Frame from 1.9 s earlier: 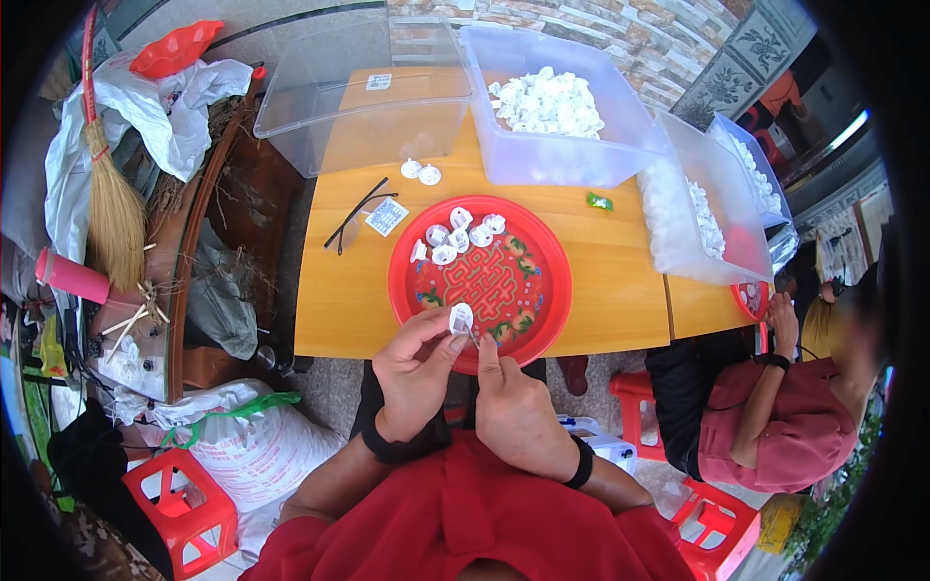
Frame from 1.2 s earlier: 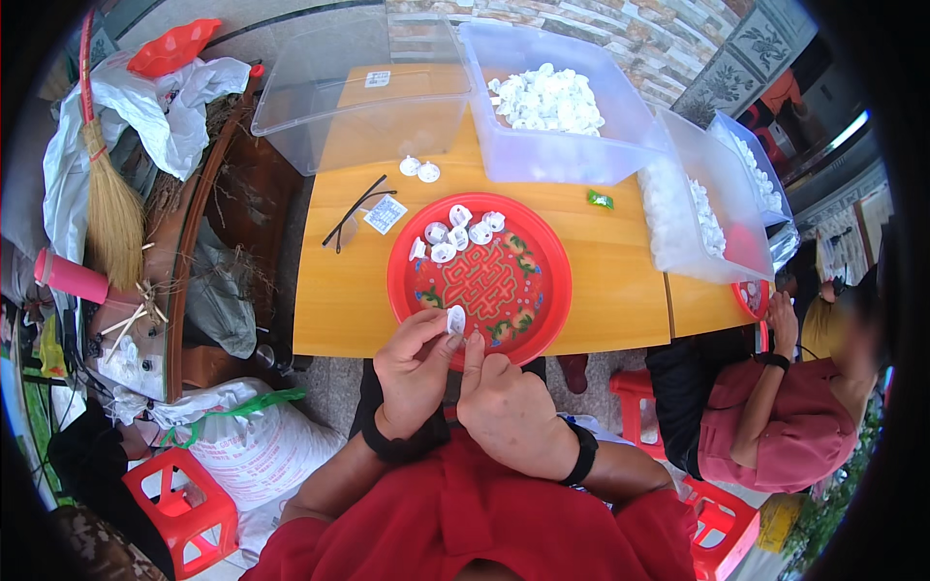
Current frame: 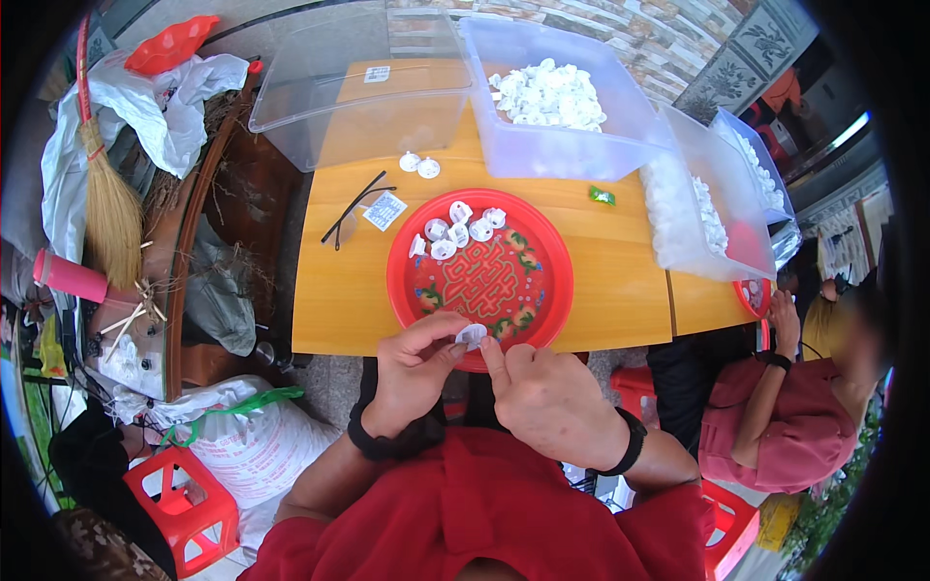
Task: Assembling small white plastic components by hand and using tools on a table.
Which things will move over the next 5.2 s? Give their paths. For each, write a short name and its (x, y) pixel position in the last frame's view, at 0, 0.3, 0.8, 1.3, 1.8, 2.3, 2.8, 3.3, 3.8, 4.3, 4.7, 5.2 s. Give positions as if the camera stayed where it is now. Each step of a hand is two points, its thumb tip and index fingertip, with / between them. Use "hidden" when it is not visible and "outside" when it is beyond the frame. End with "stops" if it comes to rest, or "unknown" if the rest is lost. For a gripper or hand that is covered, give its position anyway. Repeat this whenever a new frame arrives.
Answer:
small purple-handled screwdriver: (481, 343) (472, 338) (471, 324) (470, 327) (469, 329) (467, 332) (473, 336) (474, 331) (493, 312) (468, 303) (478, 322) (469, 327)
small white round plastic component: (471, 336) (465, 332) (441, 316) (446, 316) (453, 320) (445, 316) (460, 323) (461, 320) (450, 320) (457, 328) (435, 313) (444, 315)
left hand: (462, 348)/(470, 325) (455, 342)/(463, 317) (440, 327)/(441, 296) (446, 330)/(445, 297) (453, 335)/(456, 307) (446, 328)/(446, 302) (455, 337)/(460, 311) (455, 334)/(458, 306) (447, 336)/(443, 301) (453, 347)/(449, 314) (436, 329)/(433, 302) (443, 330)/(438, 303)
right hand: (516, 382)/(503, 345) (511, 382)/(492, 337) (516, 383)/(496, 331) (511, 388)/(493, 335) (500, 385)/(488, 334) (514, 381)/(495, 334) (514, 387)/(494, 340) (519, 371)/(500, 331) (497, 335)/(494, 303) (470, 328)/(463, 304) (500, 355)/(488, 314) (506, 373)/(485, 332)

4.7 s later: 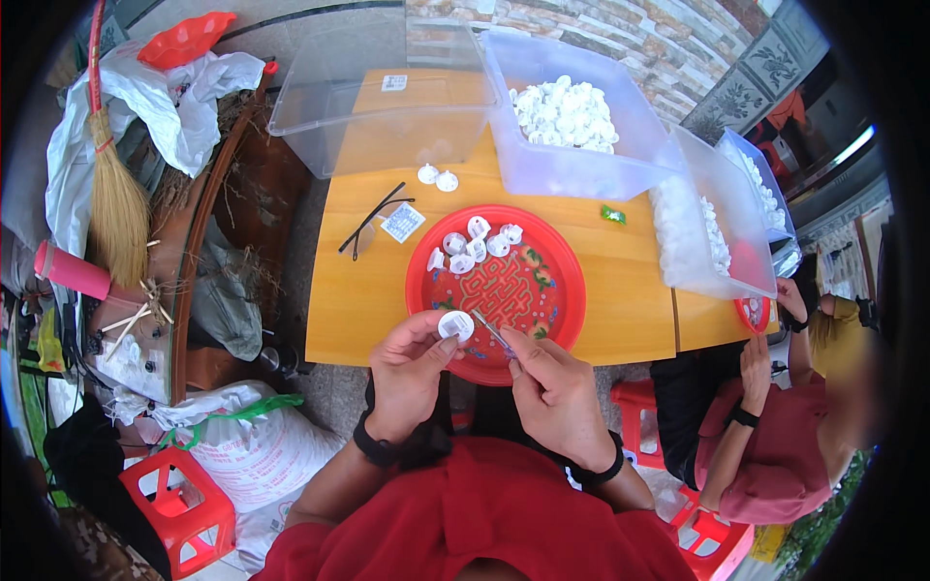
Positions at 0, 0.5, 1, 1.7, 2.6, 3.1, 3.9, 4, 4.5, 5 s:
small purple-handled screwdriver: (498, 337) (488, 341) (484, 342) (499, 355) (503, 353) (484, 338) (487, 342) (487, 345) (510, 335) (568, 169)
small white round plastic component: (455, 327) (464, 329) (465, 331) (459, 320) (468, 331) (467, 323) (461, 323) (461, 327) (476, 339) hidden
right hand: (519, 369)/(509, 329) (523, 386)/(505, 347) (514, 391)/(500, 345) (519, 386)/(514, 347) (519, 372)/(500, 350) (503, 380)/(501, 343) (504, 371)/(503, 338) (504, 370)/(501, 339) (499, 353)/(515, 349) (550, 183)/(558, 199)

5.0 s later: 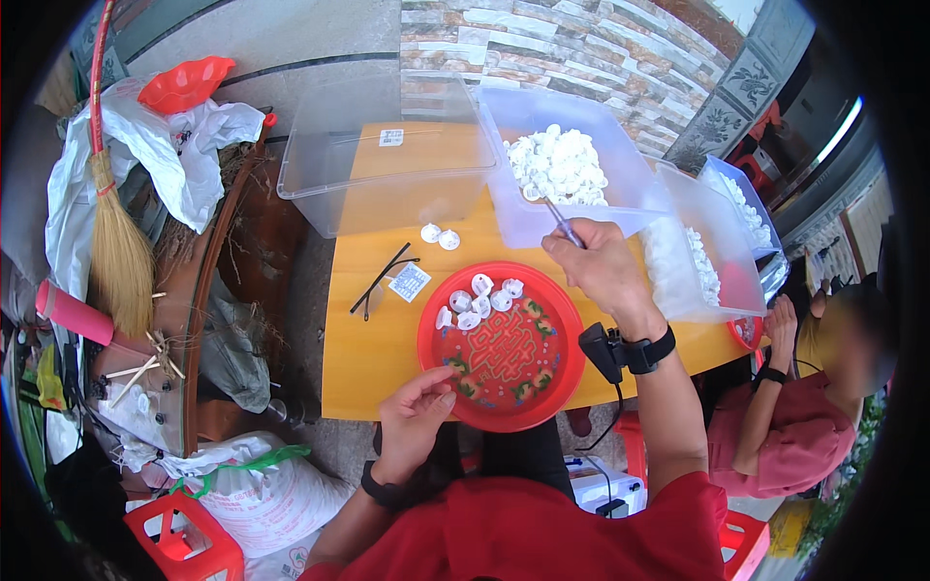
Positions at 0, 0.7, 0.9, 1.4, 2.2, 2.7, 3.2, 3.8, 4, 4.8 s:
small purple-handled screwdriver: (565, 228) (449, 318) (474, 367) (517, 392) (532, 423) (523, 423) (517, 419) (515, 415) (515, 415) (523, 414)
small white round plastic component: (445, 318) (447, 328) (453, 377) (491, 408) (505, 404) (500, 403) (498, 399) (501, 405) (500, 405) (496, 399)
left hand: (452, 398)/(449, 369) (444, 400)/(445, 376) (428, 385)/(437, 364) (478, 412)/(485, 391) (490, 411)/(492, 390) (487, 412)/(490, 388) (487, 412)/(489, 388) (489, 416)/(493, 396) (489, 416)/(491, 397) (485, 408)/(486, 382)
right hand: (549, 243)/(556, 256) (459, 331)/(457, 326) (475, 384)/(466, 376) (504, 412)/(498, 404) (543, 444)/(541, 414) (533, 443)/(532, 416) (530, 442)/(525, 416) (535, 433)/(518, 391) (533, 434)/(514, 393) (537, 440)/(527, 407)

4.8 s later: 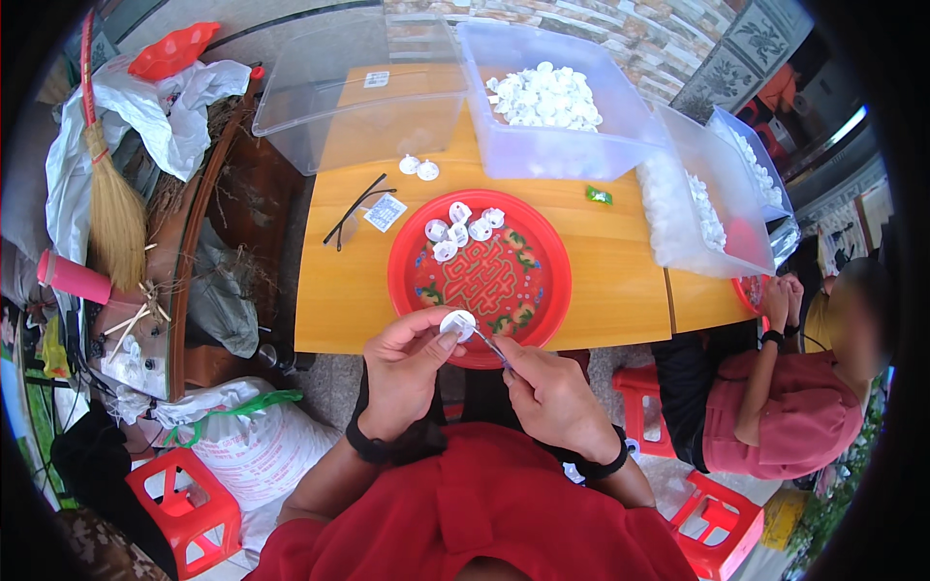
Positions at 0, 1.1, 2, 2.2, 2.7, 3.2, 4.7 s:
small purple-handled screwdriver: (494, 349) (490, 346) (482, 346) stops
left hand: (451, 338)/(452, 310) (456, 341)/(457, 316) (454, 347)/(459, 324) (454, 350)/(461, 329) (447, 347)/(453, 323) (447, 340)/(451, 315) (461, 333)/(456, 308)
right hand: (510, 380)/(498, 341) (512, 381)/(505, 341) (513, 388)/(499, 343) (513, 386)/(500, 346) (508, 382)/(501, 336) (515, 382)/(505, 340) (486, 375)/(480, 331)

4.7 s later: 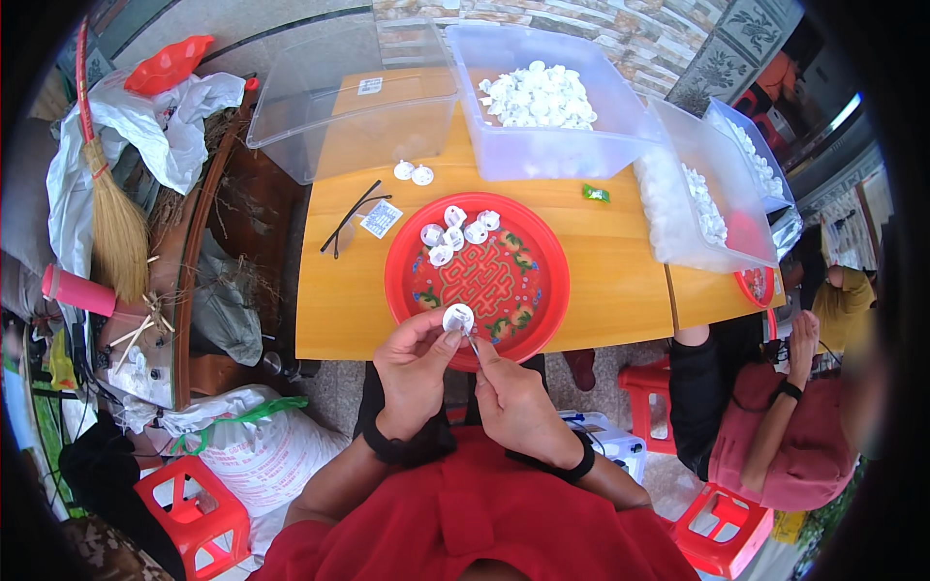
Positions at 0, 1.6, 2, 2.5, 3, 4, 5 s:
small white round plastic component: (458, 318) (468, 337) (466, 332) (469, 337) (464, 339) (455, 328) (462, 339)
left hand: (457, 337)/(451, 312) (461, 351)/(467, 324) (459, 347)/(463, 320) (461, 351)/(469, 321) (457, 351)/(462, 329) (451, 343)/(451, 316) (455, 353)/(459, 328)
right hand: (483, 378)/(477, 335) (526, 386)/(505, 344) (524, 375)/(504, 336) (535, 376)/(507, 337) (512, 376)/(494, 341) (513, 377)/(496, 337) (515, 371)/(506, 348)

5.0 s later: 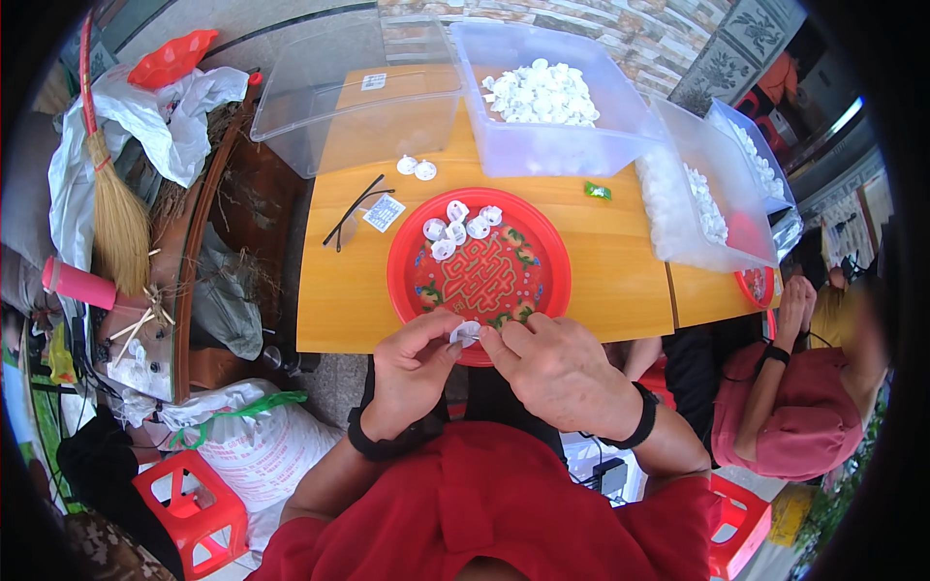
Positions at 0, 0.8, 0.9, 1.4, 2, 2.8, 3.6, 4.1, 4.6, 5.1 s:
small purple-handled screwdriver: (478, 338) (478, 335) (477, 335) (475, 339) (479, 336) (474, 329) (474, 305) (553, 211) (433, 252) (434, 256)
small white round plastic component: (443, 250) (443, 250) (443, 250) (443, 250) (443, 250) (443, 250) (443, 250) (443, 250) (447, 260) (450, 270)
left hand: (457, 347)/(462, 322) (457, 342)/(461, 316) (457, 341)/(461, 316) (455, 347)/(459, 318) (460, 340)/(463, 312) (450, 335)/(447, 310) (456, 346)/(457, 314) (421, 320)/(415, 299) (447, 353)/(443, 331) (459, 363)/(451, 337)
right hand: (517, 365)/(509, 342) (520, 373)/(505, 328) (520, 372)/(506, 328) (517, 368)/(514, 349) (519, 373)/(507, 329) (508, 376)/(500, 328) (466, 330)/(477, 330) (550, 220)/(551, 225) (456, 252)/(455, 248) (457, 270)/(461, 266)

